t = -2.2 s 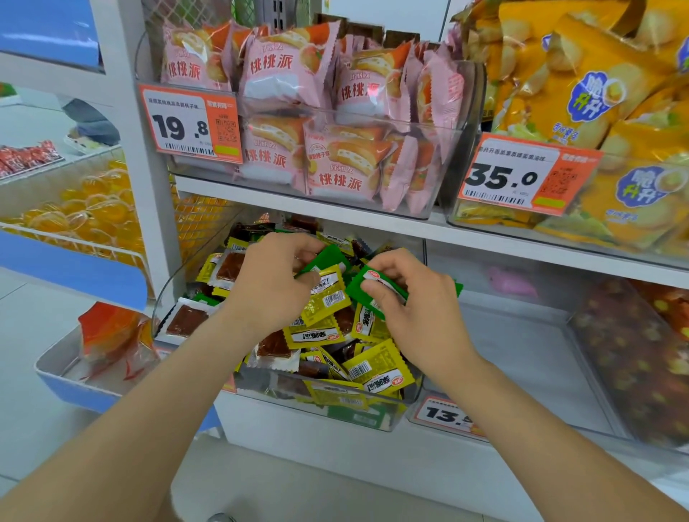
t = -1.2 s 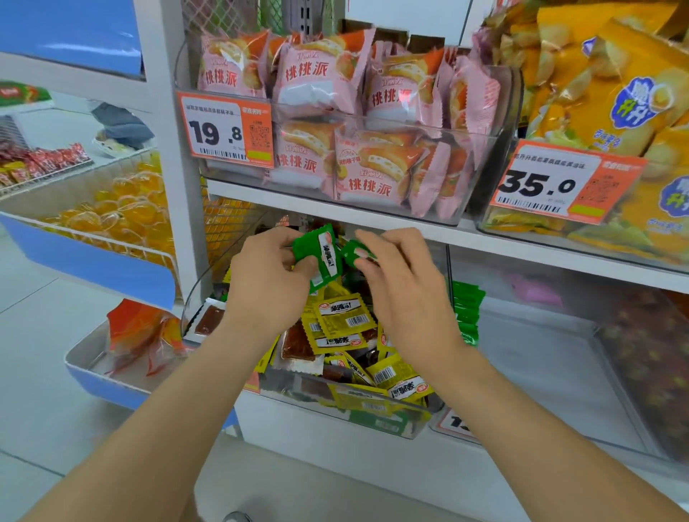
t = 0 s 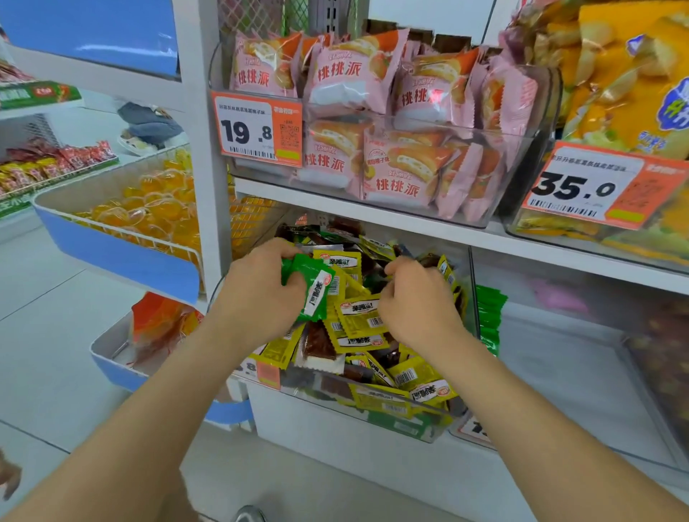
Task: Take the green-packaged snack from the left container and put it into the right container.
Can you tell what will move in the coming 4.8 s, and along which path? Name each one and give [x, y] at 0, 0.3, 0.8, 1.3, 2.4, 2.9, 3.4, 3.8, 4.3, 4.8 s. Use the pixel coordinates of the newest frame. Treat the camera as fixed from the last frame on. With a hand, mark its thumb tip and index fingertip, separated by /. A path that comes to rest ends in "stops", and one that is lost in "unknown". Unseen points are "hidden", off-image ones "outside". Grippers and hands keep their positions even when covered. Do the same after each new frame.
bunch of green snack packets: [310, 286] [332, 284] [317, 283] [323, 272] [399, 272] [518, 323] [479, 378] [473, 333] [472, 331] [474, 339]
green snack packet: hidden hidden [396, 260] [366, 263] [412, 285] hidden hidden hidden hidden hidden
left hand: [297, 266]/[305, 247] [310, 284]/[348, 242] [299, 286]/[317, 245] [299, 271]/[306, 230] [362, 266]/[388, 240] [486, 304]/[491, 284] [497, 348]/[472, 322] [492, 351]/[473, 348] [490, 347]/[474, 350] [496, 345]/[477, 346]
right hand: [391, 284]/[387, 277] [376, 289]/[359, 247] [419, 267]/[416, 262] [371, 269]/[376, 263] [399, 289]/[401, 266] [507, 333]/[522, 297] [497, 396]/[481, 367] [479, 359]/[478, 309] [480, 353]/[489, 296] [467, 363]/[504, 304]

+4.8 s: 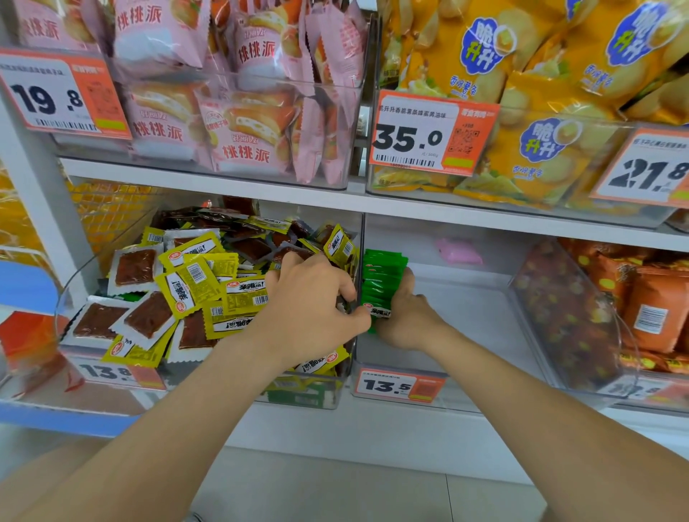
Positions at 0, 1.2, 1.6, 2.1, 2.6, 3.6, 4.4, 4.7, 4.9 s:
bunch of green snack packets: hidden hidden hidden hidden hidden hidden [247, 216] [248, 235] [273, 238]
left hand: [372, 304]/[356, 308] [267, 307]/[269, 261] [266, 274]/[270, 237] [204, 266]/[176, 220] [224, 277]/[188, 235] [196, 233]/[187, 211] [175, 241]/[188, 213] [211, 258]/[229, 244] [211, 277]/[231, 237]
right hand: [372, 327]/[403, 265] [303, 290]/[295, 267] [299, 284]/[303, 251] [197, 243]/[190, 192] [272, 244]/[278, 266] [234, 228]/[236, 209] [282, 242]/[258, 200] [284, 250]/[260, 215] [287, 248]/[278, 207]

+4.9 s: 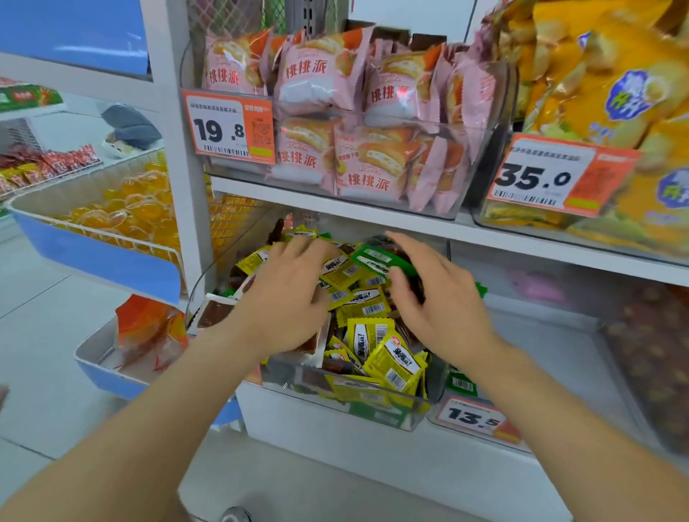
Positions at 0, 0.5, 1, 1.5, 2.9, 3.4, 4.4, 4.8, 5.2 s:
bunch of green snack packets: [381, 259] [394, 295] [393, 269] [349, 265] [391, 300] [411, 283] [497, 374] [452, 367] [455, 350]
left hand: [317, 288]/[335, 254] [356, 309]/[315, 267] [376, 275]/[377, 252] [349, 272]/[342, 257] [387, 289]/[392, 270] [390, 283]/[399, 261] [463, 329]/[464, 322] [468, 339]/[462, 309] [467, 343]/[459, 312]
right hand: [393, 270]/[389, 232] [402, 296]/[404, 276] [402, 277]/[407, 260] [436, 278]/[459, 252] [404, 317]/[401, 285] [433, 288]/[434, 276] [498, 387]/[495, 357] [461, 384]/[465, 360] [460, 362]/[467, 305]

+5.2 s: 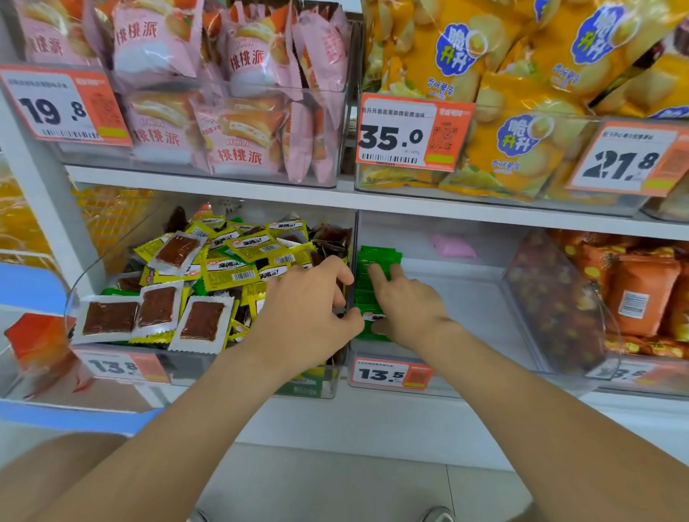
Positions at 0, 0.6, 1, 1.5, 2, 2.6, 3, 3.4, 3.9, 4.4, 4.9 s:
left hand: [363, 306]/[355, 278] [361, 304]/[353, 275] [364, 304]/[354, 275] [235, 280]/[216, 266] [228, 266]/[229, 247] [210, 255]/[223, 263] [139, 251]/[131, 243] [192, 338]/[194, 280] [193, 302]/[197, 267] [199, 267]/[209, 253] [184, 254]/[188, 244]
right hand: [377, 326]/[378, 271] [367, 333]/[379, 270] [380, 341]/[399, 280] [319, 278]/[302, 270] [306, 261]/[278, 251] [282, 254]/[272, 251] [221, 248]/[227, 243] [227, 285]/[189, 252] [263, 271]/[254, 257] [231, 280]/[234, 258] [268, 289]/[250, 270]

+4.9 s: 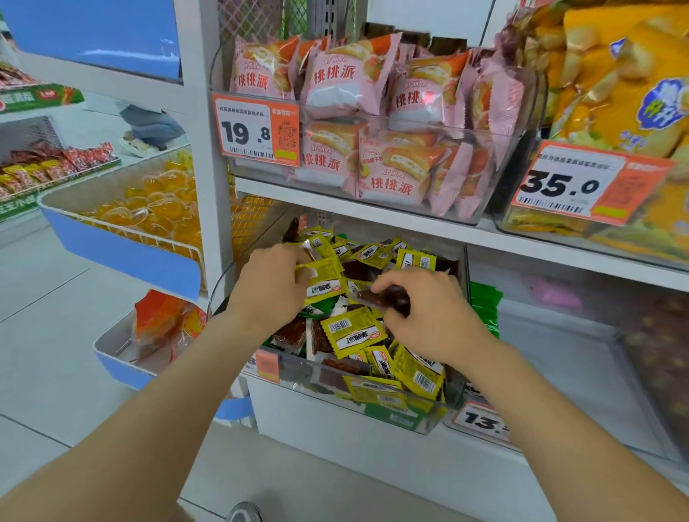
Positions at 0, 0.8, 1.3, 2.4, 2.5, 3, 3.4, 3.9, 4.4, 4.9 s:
bunch of green snack packets: hidden hidden hidden [273, 278] [282, 275] [287, 272] [298, 284] [303, 273] [312, 279] [262, 290]
green snack packet: hidden hidden hidden hidden hidden [350, 290] [359, 274] [336, 263] [318, 273] hidden
left hand: [309, 266]/[311, 256] [315, 311]/[313, 271] [278, 325]/[262, 300] [268, 286]/[271, 247] [277, 280]/[274, 242] [297, 264]/[278, 241] [312, 277]/[300, 255] [313, 270]/[309, 240] [313, 276]/[312, 262] [254, 279]/[249, 282]
right hand: [384, 312]/[367, 290] [375, 290]/[348, 262] [304, 315]/[305, 286] [322, 274]/[322, 272] [335, 268]/[338, 264] [353, 290]/[353, 271] [352, 267]/[365, 261] [338, 264]/[343, 249] [314, 277]/[308, 268] [291, 298]/[282, 244]

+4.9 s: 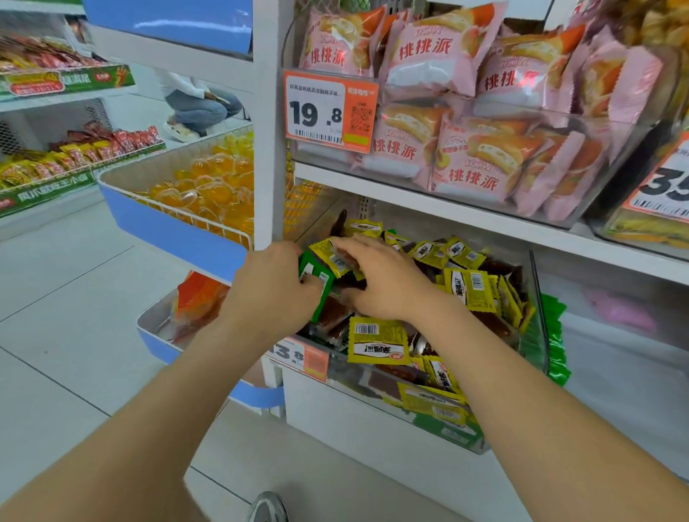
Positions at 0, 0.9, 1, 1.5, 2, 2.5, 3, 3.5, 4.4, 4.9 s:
bunch of green snack packets: [315, 283] [324, 270] [328, 267] [355, 258] [302, 263] [299, 263] [321, 266] [358, 265] [313, 257] [310, 246]
green snack packet: hidden [402, 267] [409, 291] [366, 267] hidden hidden hidden hidden hidden hidden
green snack packet: hidden hidden hidden hidden hidden [351, 252] [366, 241] [370, 256] hidden hidden
left hand: [309, 271]/[303, 274] [322, 256]/[312, 254] [325, 254]/[316, 250] [345, 246]/[349, 238] [303, 262]/[296, 258] [300, 271]/[289, 256] [317, 262]/[310, 259] [366, 262]/[355, 247] [315, 262]/[299, 251] [310, 248]/[293, 241]
right hand: [341, 293]/[335, 235] [407, 271]/[396, 262] [401, 293]/[395, 287] [368, 256]/[382, 252] [337, 245]/[362, 216] [346, 259]/[340, 243] [381, 247]/[393, 267] [380, 273]/[416, 296] [342, 263]/[367, 257] [372, 263]/[357, 232]

